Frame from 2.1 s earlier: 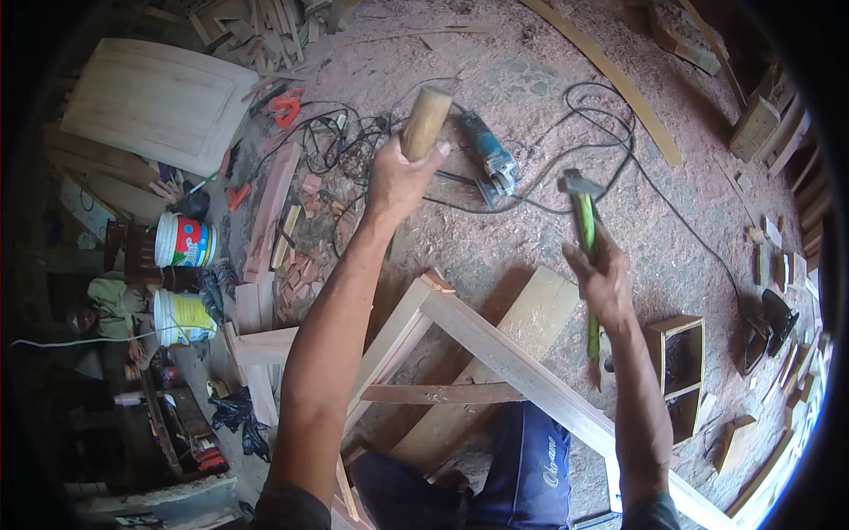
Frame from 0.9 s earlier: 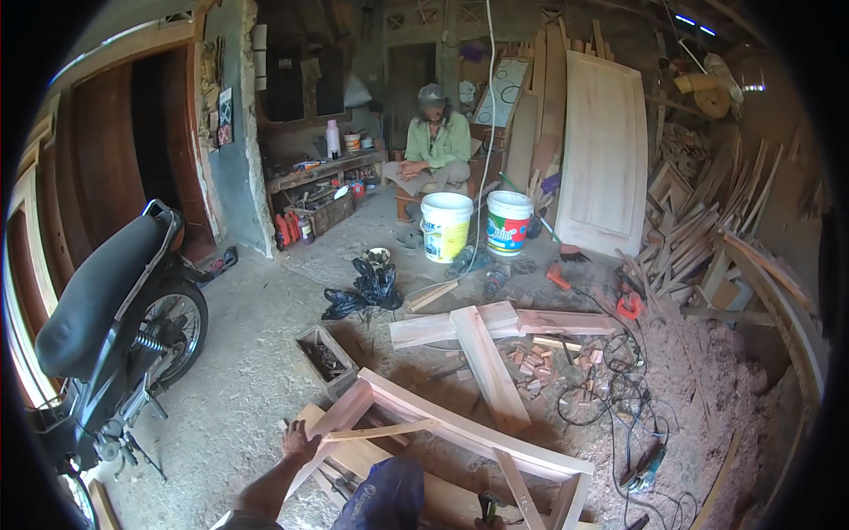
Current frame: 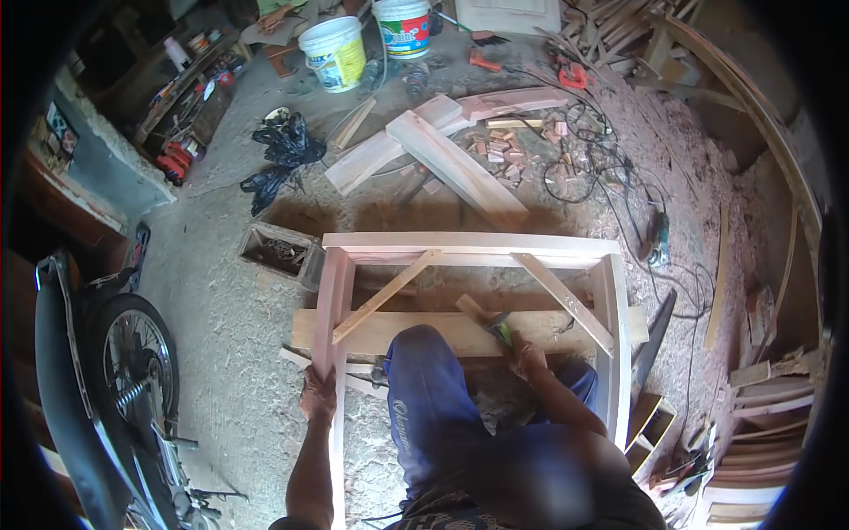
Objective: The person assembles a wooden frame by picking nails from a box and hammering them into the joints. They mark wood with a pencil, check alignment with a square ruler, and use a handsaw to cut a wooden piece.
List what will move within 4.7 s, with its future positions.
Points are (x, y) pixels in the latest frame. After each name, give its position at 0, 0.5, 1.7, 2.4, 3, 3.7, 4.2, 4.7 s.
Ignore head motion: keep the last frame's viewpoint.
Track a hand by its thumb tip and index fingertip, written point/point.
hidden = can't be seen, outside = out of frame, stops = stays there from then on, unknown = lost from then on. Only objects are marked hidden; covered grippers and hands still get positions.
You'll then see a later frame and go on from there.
green-handled hammer: (504, 333) (529, 327) stops
wooden-handled chisel: (475, 311) hidden (492, 337) stops
handsaw: (653, 344) (653, 344) hidden (546, 269) (547, 273) (432, 343) (437, 375) (416, 425)
left hand: (335, 371)/(316, 370) (329, 376)/(309, 377) (339, 424)/(325, 423) (339, 371)/(321, 357) (351, 365)/(333, 347) (333, 368)/(325, 357) (339, 423)/(333, 416) (332, 424)/(329, 420)
right hand: (503, 354)/(514, 340) (549, 343)/(556, 319) (659, 343)/(658, 343) (543, 392)/(537, 377) (533, 406)/(518, 389) (410, 459)/(462, 432) (442, 469)/(484, 447) (431, 498)/(477, 478)

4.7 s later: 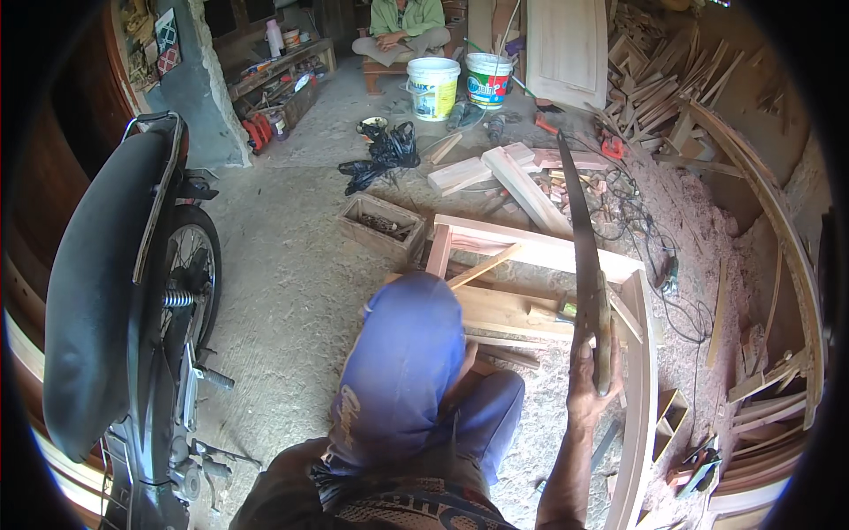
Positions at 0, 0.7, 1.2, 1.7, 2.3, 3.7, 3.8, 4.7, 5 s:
handsaw: (588, 265) (482, 259) (446, 248) (433, 246) (425, 246) (432, 238) (426, 238) (425, 223) (424, 233)
left hand: (389, 392)/(383, 390) (295, 339)/(298, 340) (409, 235)/(409, 238) (439, 220)/(441, 223) (441, 222)/(440, 225) (444, 223)/(444, 225) (443, 222)/(443, 225) (439, 268)/(437, 251) (438, 268)/(437, 267)
right hand: (584, 343)/(612, 321) (477, 313)/(498, 294) (436, 295)/(451, 279) (419, 295)/(437, 284) (409, 297)/(430, 282) (423, 284)/(438, 268) (421, 283)/(434, 265) (416, 258)/(427, 252) (417, 276)/(433, 269)

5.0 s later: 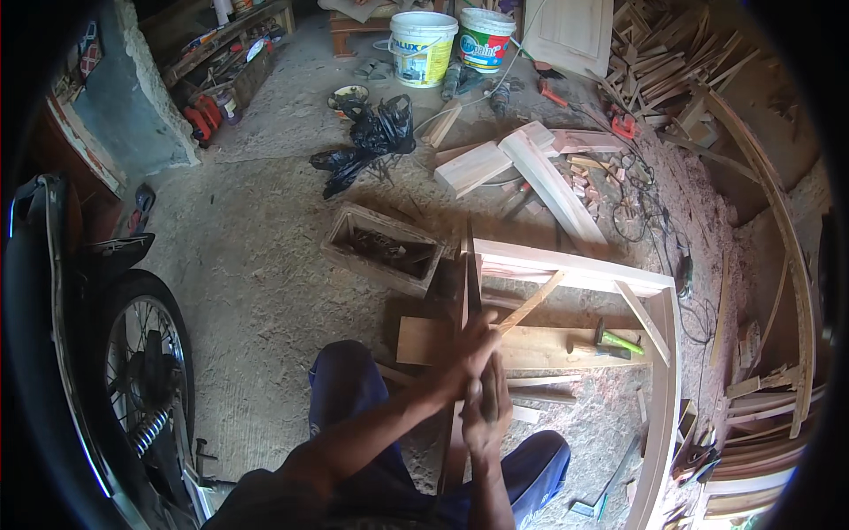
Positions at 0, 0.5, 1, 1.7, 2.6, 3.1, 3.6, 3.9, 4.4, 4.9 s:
handsaw: (475, 298) (477, 277) (475, 262) (470, 340) (465, 336) (467, 340) (468, 337) (466, 303) (465, 322) (464, 341)
left hand: (499, 350)/(495, 345) (496, 320)/(498, 321) (488, 302)/(492, 302) (488, 382)/(491, 362) (485, 375)/(488, 365) (483, 391)/(483, 369) (482, 389)/(485, 372) (482, 338)/(486, 328) (476, 359)/(479, 340) (473, 378)/(478, 367)
right hand: (480, 377)/(491, 351) (476, 358)/(489, 333) (465, 337)/(482, 312) (462, 417)/(485, 388) (457, 414)/(482, 386) (456, 427)/(478, 399) (454, 415)/(477, 387) (454, 380)/(470, 356) (451, 398)/(475, 370) (450, 411)/(471, 384)

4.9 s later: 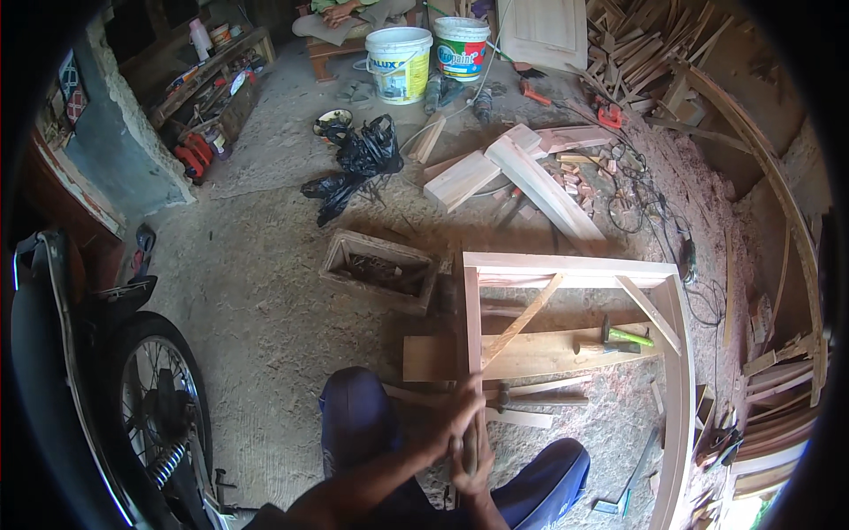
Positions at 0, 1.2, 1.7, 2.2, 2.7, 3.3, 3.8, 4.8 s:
handsaw: (464, 355) (459, 299) (457, 297) (462, 307) (459, 330) (434, 286) (304, 330) (323, 339)
left hand: (477, 391)/(482, 380) (473, 338)/(477, 321) (469, 342)/(474, 328) (474, 359)/(480, 353) (473, 364)/(479, 353) (455, 358)/(447, 351) (331, 366)/(339, 358) (439, 355)/(443, 337)
right hand: (456, 427)/(475, 398) (454, 374)/(470, 350) (452, 377)/(469, 352) (450, 392)/(469, 367) (453, 405)/(472, 378) (423, 413)/(446, 375) (549, 420)/(563, 400) (603, 364)/(601, 352)

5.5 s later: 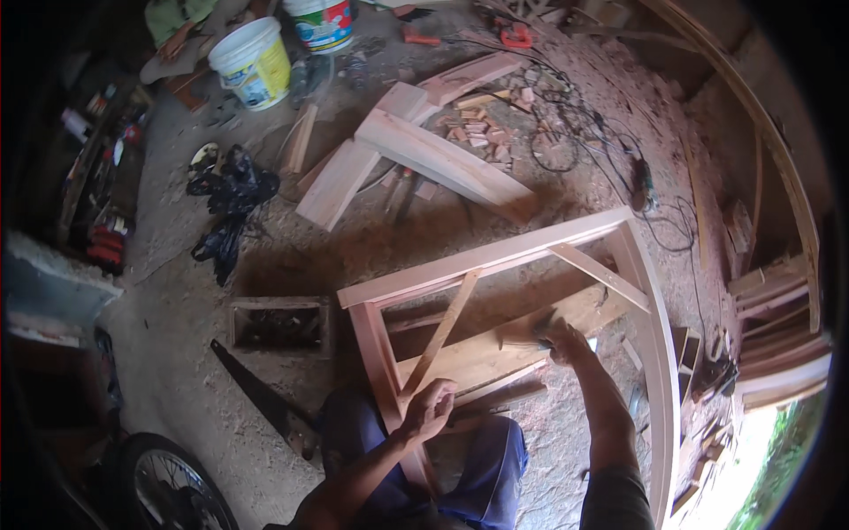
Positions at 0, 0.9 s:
green-handled hammer: (550, 327) (451, 316)
wooden-handled chisel: (523, 341) (277, 316)
left hand: (450, 396)/(453, 388) (258, 304)/(266, 308)
right hand: (555, 349)/(543, 337) (431, 315)/(437, 289)

